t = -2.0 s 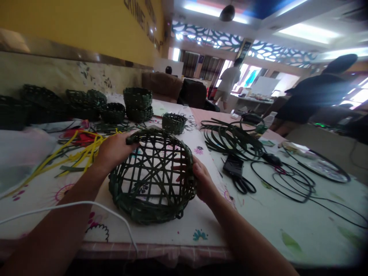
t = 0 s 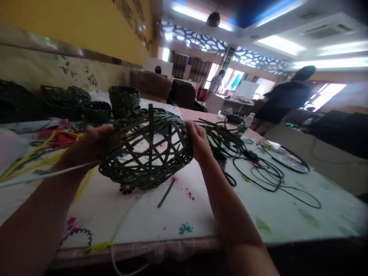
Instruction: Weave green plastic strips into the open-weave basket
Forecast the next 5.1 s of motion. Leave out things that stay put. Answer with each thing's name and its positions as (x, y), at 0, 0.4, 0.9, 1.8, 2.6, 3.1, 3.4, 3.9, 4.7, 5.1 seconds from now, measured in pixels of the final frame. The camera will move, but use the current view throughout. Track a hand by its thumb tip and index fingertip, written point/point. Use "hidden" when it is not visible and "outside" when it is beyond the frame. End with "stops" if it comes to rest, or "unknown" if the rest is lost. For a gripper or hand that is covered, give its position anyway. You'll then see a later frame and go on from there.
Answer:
wide green open-weave basket: (147, 149) (166, 153) (154, 170) (145, 141) (148, 142) (151, 143) (152, 143) (152, 144) (151, 147) (140, 137)
left hand: (94, 117)/(126, 132) (98, 126)/(131, 127) (127, 134)/(137, 143) (140, 155)/(137, 146) (144, 155)/(141, 146) (146, 159)/(143, 151) (147, 160)/(145, 152) (147, 159)/(145, 151) (148, 166)/(145, 162) (147, 171)/(142, 174)
right hand: (188, 122)/(182, 130) (196, 123)/(191, 137) unknown

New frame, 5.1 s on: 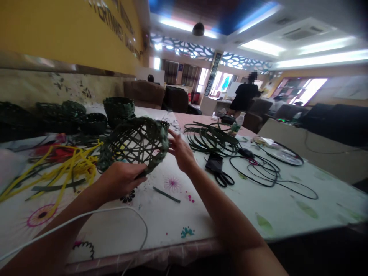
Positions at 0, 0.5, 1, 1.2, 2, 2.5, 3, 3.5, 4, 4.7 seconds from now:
wide green open-weave basket: (136, 146) (147, 163) (146, 166) (146, 165) (149, 169) (149, 168) (147, 171) (148, 180) (149, 185) (150, 185)
left hand: (145, 178)/(140, 181) (121, 148)/(119, 141) (124, 157)/(127, 151) (124, 155)/(126, 147) (127, 156)/(128, 147) (122, 149)/(125, 145) (127, 156)/(131, 149) (130, 165)/(133, 153) (126, 168)/(136, 157) (128, 160)/(131, 153)
right hand: (177, 133)/(167, 130) (171, 150)/(173, 143) (168, 160)/(166, 151) (171, 154)/(171, 148) (167, 148)/(168, 145) (171, 155)/(172, 155) (168, 155)/(165, 153) (140, 158)/(134, 146) (135, 157)/(138, 157) (135, 157)/(130, 148)

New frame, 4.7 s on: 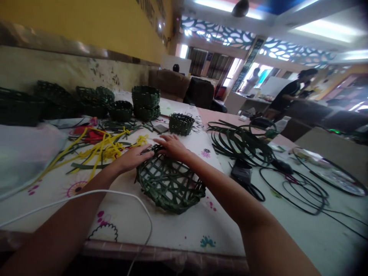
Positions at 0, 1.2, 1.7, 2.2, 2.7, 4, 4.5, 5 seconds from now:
wide green open-weave basket: (170, 181) (173, 154) (172, 156) (173, 156) (167, 151) (172, 150) stops
left hand: (152, 152)/(154, 145) (167, 167)/(162, 167) (165, 161)/(156, 169) (171, 171)/(158, 169) (147, 156)/(149, 150) (161, 166)/(162, 162) (145, 150)/(151, 142) unknown
right hand: (158, 151)/(154, 140) (186, 164)/(183, 163) (184, 166)/(180, 165) (181, 167)/(179, 166) (193, 159)/(192, 149) (166, 190)/(162, 176) unknown

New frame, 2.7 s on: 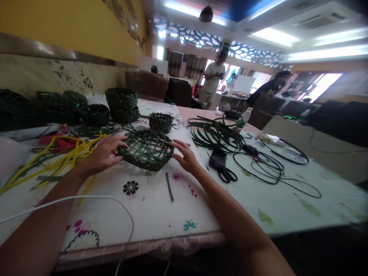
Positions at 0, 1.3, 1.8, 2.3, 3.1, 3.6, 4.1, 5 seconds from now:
wide green open-weave basket: (146, 150) (151, 147) (149, 146) (148, 147) (152, 165) (154, 176) (156, 177) (153, 175)
left hand: (126, 156)/(127, 150) (141, 164)/(142, 160) (123, 151)/(129, 142) unknown
right hand: (172, 153)/(170, 144) (145, 185)/(141, 172) unknown

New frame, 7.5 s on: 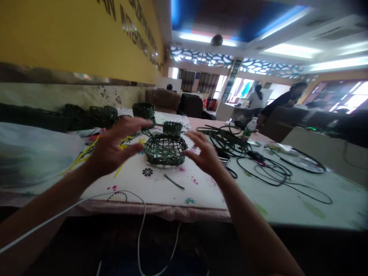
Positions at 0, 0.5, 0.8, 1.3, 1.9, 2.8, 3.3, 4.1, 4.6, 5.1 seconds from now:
wide green open-weave basket: (166, 150) (166, 143) (165, 144) (163, 147) (167, 158) (166, 158) (165, 158) (164, 157) (164, 155) (165, 153)
left hand: (149, 152)/(152, 135) (154, 144)/(155, 144) (155, 149)/(152, 146) (154, 154)/(151, 153) (153, 147)/(146, 154) (148, 150)/(153, 146) (149, 149)/(150, 144) (148, 146)/(147, 142) (146, 145)/(146, 139) (148, 143)/(148, 144)
right hand: (184, 154)/(184, 135) (177, 151)/(177, 150) (174, 150)/(176, 149) (177, 147)/(177, 144) (188, 149)/(185, 144) (185, 148)/(184, 146) (184, 148)/(183, 146) (184, 146)/(182, 144) stops

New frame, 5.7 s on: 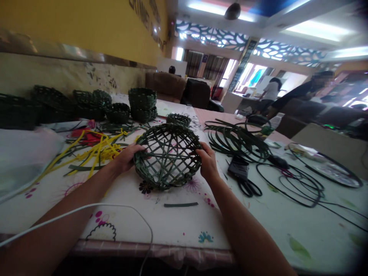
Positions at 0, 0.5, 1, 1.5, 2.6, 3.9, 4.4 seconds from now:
wide green open-weave basket: (168, 156) (168, 158) (171, 158) (174, 162) (170, 162) (172, 165) (171, 153)
left hand: (146, 148)/(145, 147) (142, 142)/(144, 146) (138, 145)/(145, 144) (145, 150)/(151, 149) (143, 146)/(151, 150) (147, 151)/(154, 149) (148, 144)/(145, 135)
right hand: (197, 151)/(193, 146) (197, 150)/(194, 146) (201, 149)/(199, 145) (204, 149)/(202, 147) (202, 148)/(200, 145) (202, 149)/(199, 147) (195, 149)/(196, 152)

